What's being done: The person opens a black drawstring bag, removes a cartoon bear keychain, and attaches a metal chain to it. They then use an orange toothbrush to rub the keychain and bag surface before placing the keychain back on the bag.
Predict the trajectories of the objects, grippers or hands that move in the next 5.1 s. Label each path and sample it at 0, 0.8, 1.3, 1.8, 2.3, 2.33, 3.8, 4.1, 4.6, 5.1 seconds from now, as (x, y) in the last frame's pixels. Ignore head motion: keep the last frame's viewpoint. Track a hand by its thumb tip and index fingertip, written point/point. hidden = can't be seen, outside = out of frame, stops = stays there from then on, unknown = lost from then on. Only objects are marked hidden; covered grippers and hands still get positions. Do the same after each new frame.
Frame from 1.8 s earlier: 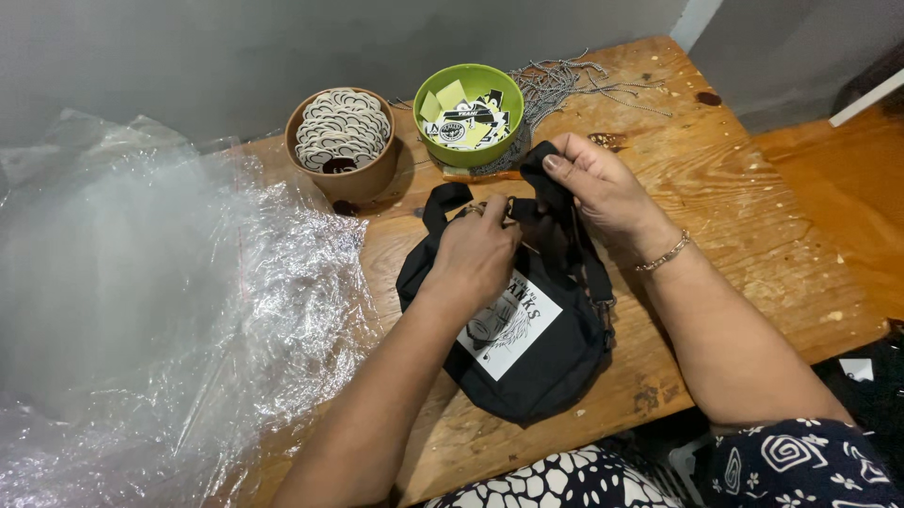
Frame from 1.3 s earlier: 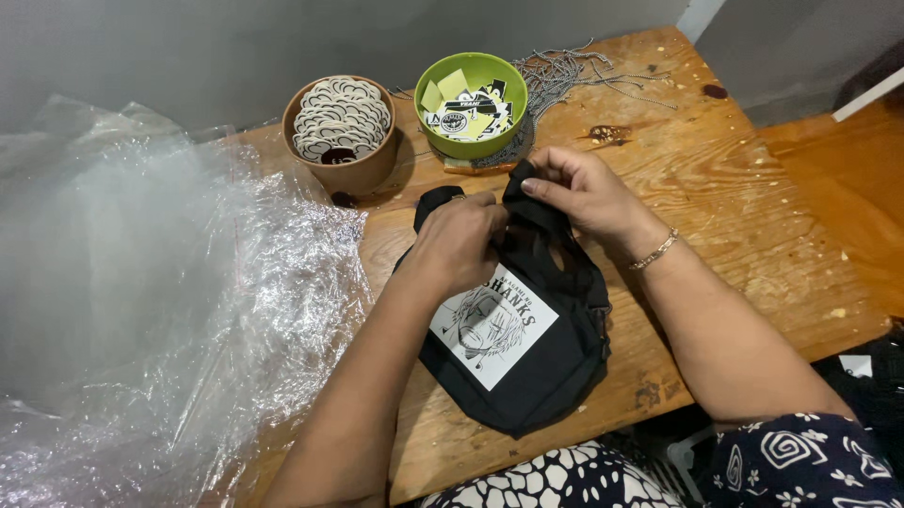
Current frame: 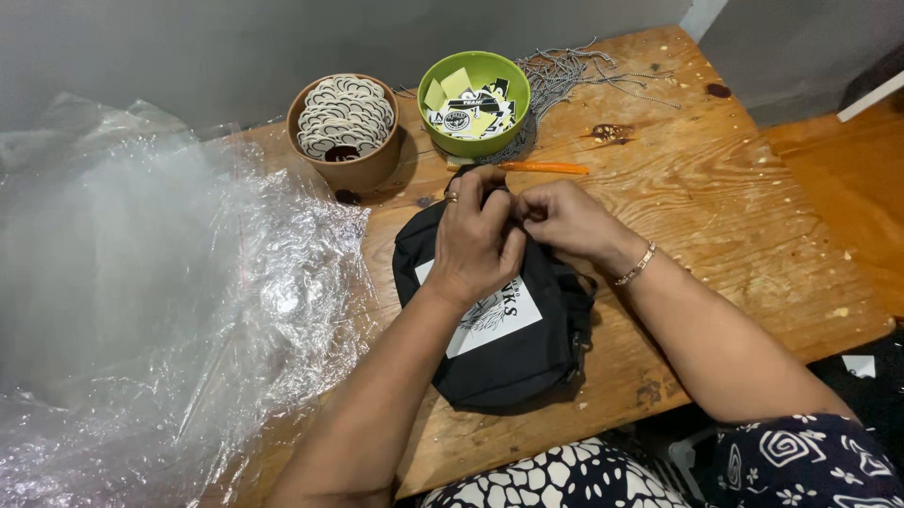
black zip pouch with white Shanks print: (492, 305) (487, 300) (482, 301) (477, 301) (470, 300) (470, 300) (486, 295) (484, 295) stops
left hand: (513, 225)/(509, 218) (507, 219)/(503, 192) (503, 214)/(492, 177) (503, 206)/(480, 172) (492, 205)/(456, 172) (492, 205)/(452, 173) (517, 233)/(480, 177) stops
right hand: (518, 231)/(516, 230) (536, 231)/(526, 215) (529, 222)/(485, 213) (504, 265)/(508, 237) (517, 280)/(495, 246) (515, 278)/(492, 243) (516, 241)/(499, 235) (535, 200)/(520, 225) (499, 230)/(514, 252) (540, 304)/(556, 285)

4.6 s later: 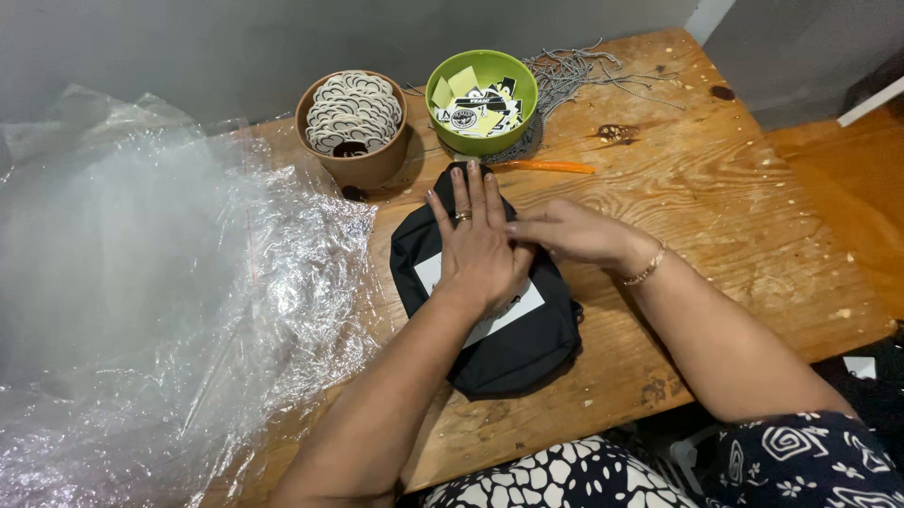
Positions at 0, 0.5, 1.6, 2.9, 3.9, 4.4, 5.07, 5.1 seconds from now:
black zip pouch with white Shanks print: (487, 294) (484, 292) (480, 287) (538, 281) (538, 276) (537, 276) (502, 285) (502, 286)
left hand: (524, 239)/(490, 178) (519, 236)/(487, 178) (500, 227)/(465, 177) (477, 227)/(463, 226) (435, 246)/(425, 239) (462, 202)/(452, 232) (437, 233)/(428, 218) (434, 230)/(424, 217)
right hand: (506, 227)/(520, 250) (546, 301)/(561, 283) (530, 266)/(516, 244) (514, 213)/(529, 207) (523, 216)/(537, 204) (516, 217)/(533, 202) (506, 209)/(511, 178) (507, 205)/(512, 171)

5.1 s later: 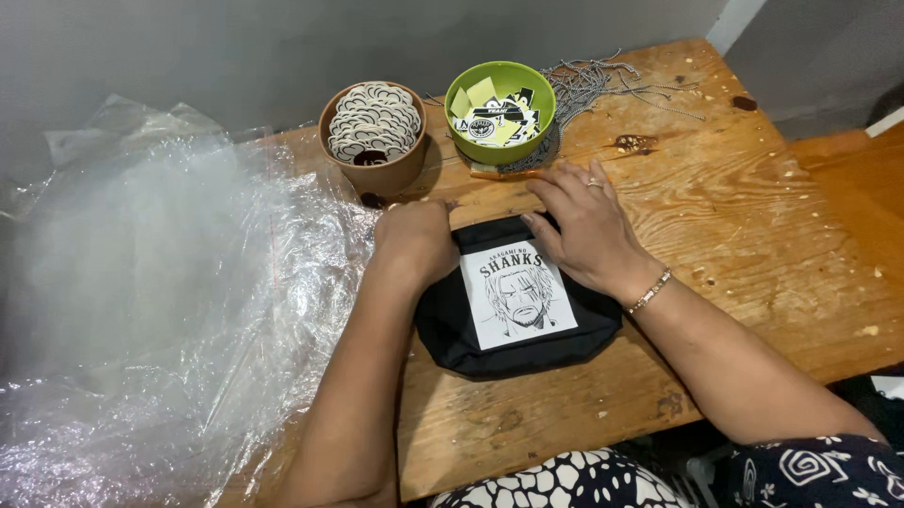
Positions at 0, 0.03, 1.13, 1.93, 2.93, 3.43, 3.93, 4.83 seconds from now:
black zip pouch with white Shanks print: (517, 295) (517, 296) (501, 304) stops
left hand: (453, 242)/(444, 228) (450, 239)/(441, 226) (528, 306)/(468, 243) (509, 310)/(464, 240) (511, 321)/(464, 247) (512, 323)/(466, 249) (505, 326)/(472, 262) (541, 341)/(468, 257)
right hand: (522, 220)/(528, 190) (523, 217)/(529, 183) (535, 230)/(574, 171) (468, 355)/(486, 268) (466, 358)/(468, 267) (471, 354)/(479, 264) (472, 347)/(479, 269) (543, 245)/(572, 187)

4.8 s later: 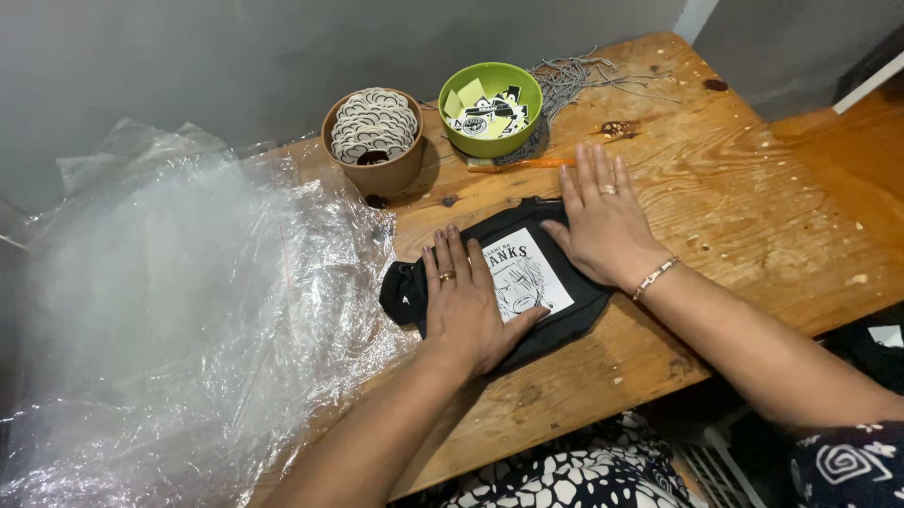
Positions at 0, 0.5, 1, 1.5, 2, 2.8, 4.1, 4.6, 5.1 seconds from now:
black zip pouch with white Shanks print: (510, 286) (508, 287) (519, 288) (507, 253) (512, 252) (508, 258) (503, 260) (484, 248) (486, 239)
left hand: (550, 316)/(472, 244) (546, 315)/(469, 248) (528, 276)/(454, 215) (475, 270)/(456, 236) (504, 295)/(465, 242) (515, 289)/(473, 238) (514, 338)/(502, 278) (500, 294)/(502, 258) (474, 265)/(488, 241)
right hand: (542, 226)/(564, 170) (516, 226)/(521, 180) (523, 235)/(503, 212) (563, 308)/(555, 288) (467, 302)/(458, 244) (529, 226)/(564, 175) (610, 289)/(567, 228) (593, 244)/(584, 234) (603, 212)/(597, 205)

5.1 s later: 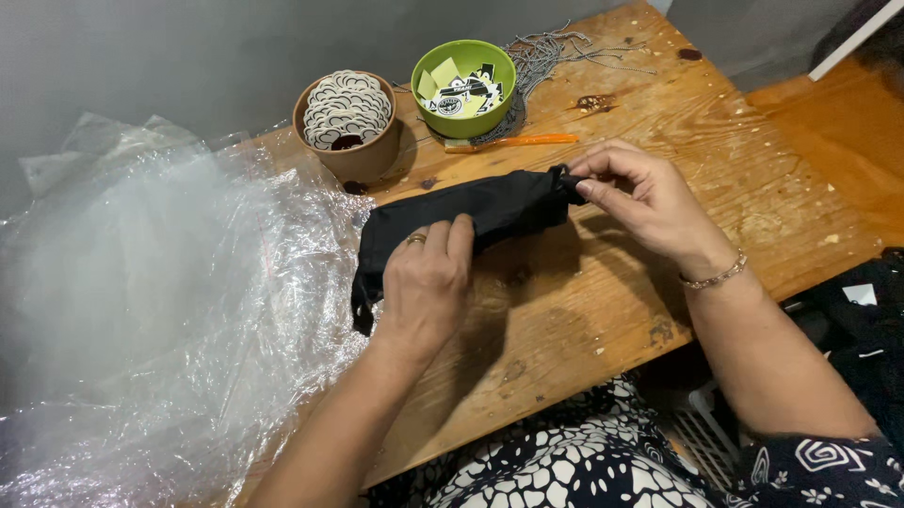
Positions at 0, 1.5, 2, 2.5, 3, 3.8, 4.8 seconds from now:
black zip pouch with white Shanks print: (463, 219) (474, 246) (477, 244) (494, 205) (513, 272) (472, 291) (466, 292)
left hand: (453, 245)/(466, 221) (465, 231)/(464, 236) (466, 199)/(461, 216) (497, 209)/(472, 196) (485, 193)/(460, 199) (469, 220)/(457, 202) (480, 202)/(477, 208)
right hand: (578, 186)/(572, 180) (508, 217)/(498, 234) (519, 248)/(506, 215) (558, 201)/(534, 196) (529, 171)/(533, 170) (476, 209)/(469, 199) (509, 225)/(506, 188)

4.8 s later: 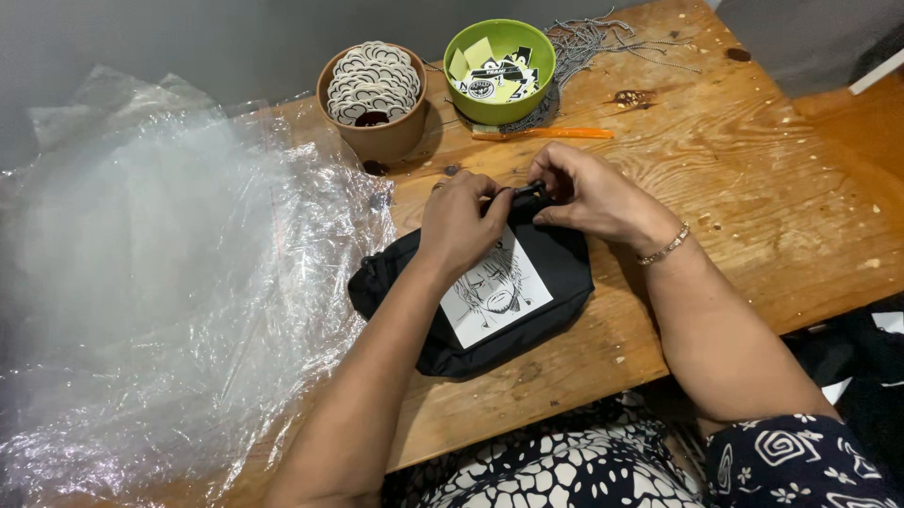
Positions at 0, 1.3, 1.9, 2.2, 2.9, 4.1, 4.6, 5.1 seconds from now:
black zip pouch with white Shanks print: (483, 286) (480, 303) (481, 296) (480, 299) (483, 299) (493, 314) (488, 302) (488, 300)
left hand: (507, 194)/(502, 200) (505, 216)/(484, 182) (521, 225)/(513, 212) (531, 229)/(517, 222) (519, 216)/(522, 213) (516, 216)/(523, 208) (490, 194)/(488, 186) (484, 204)/(484, 212)
right hand: (534, 221)/(535, 181) (519, 209)/(516, 193) (527, 204)/(526, 181) (530, 208)/(526, 184) (531, 201)/(526, 182) (537, 232)/(537, 211) (502, 217)/(504, 192) (409, 107)/(407, 101)

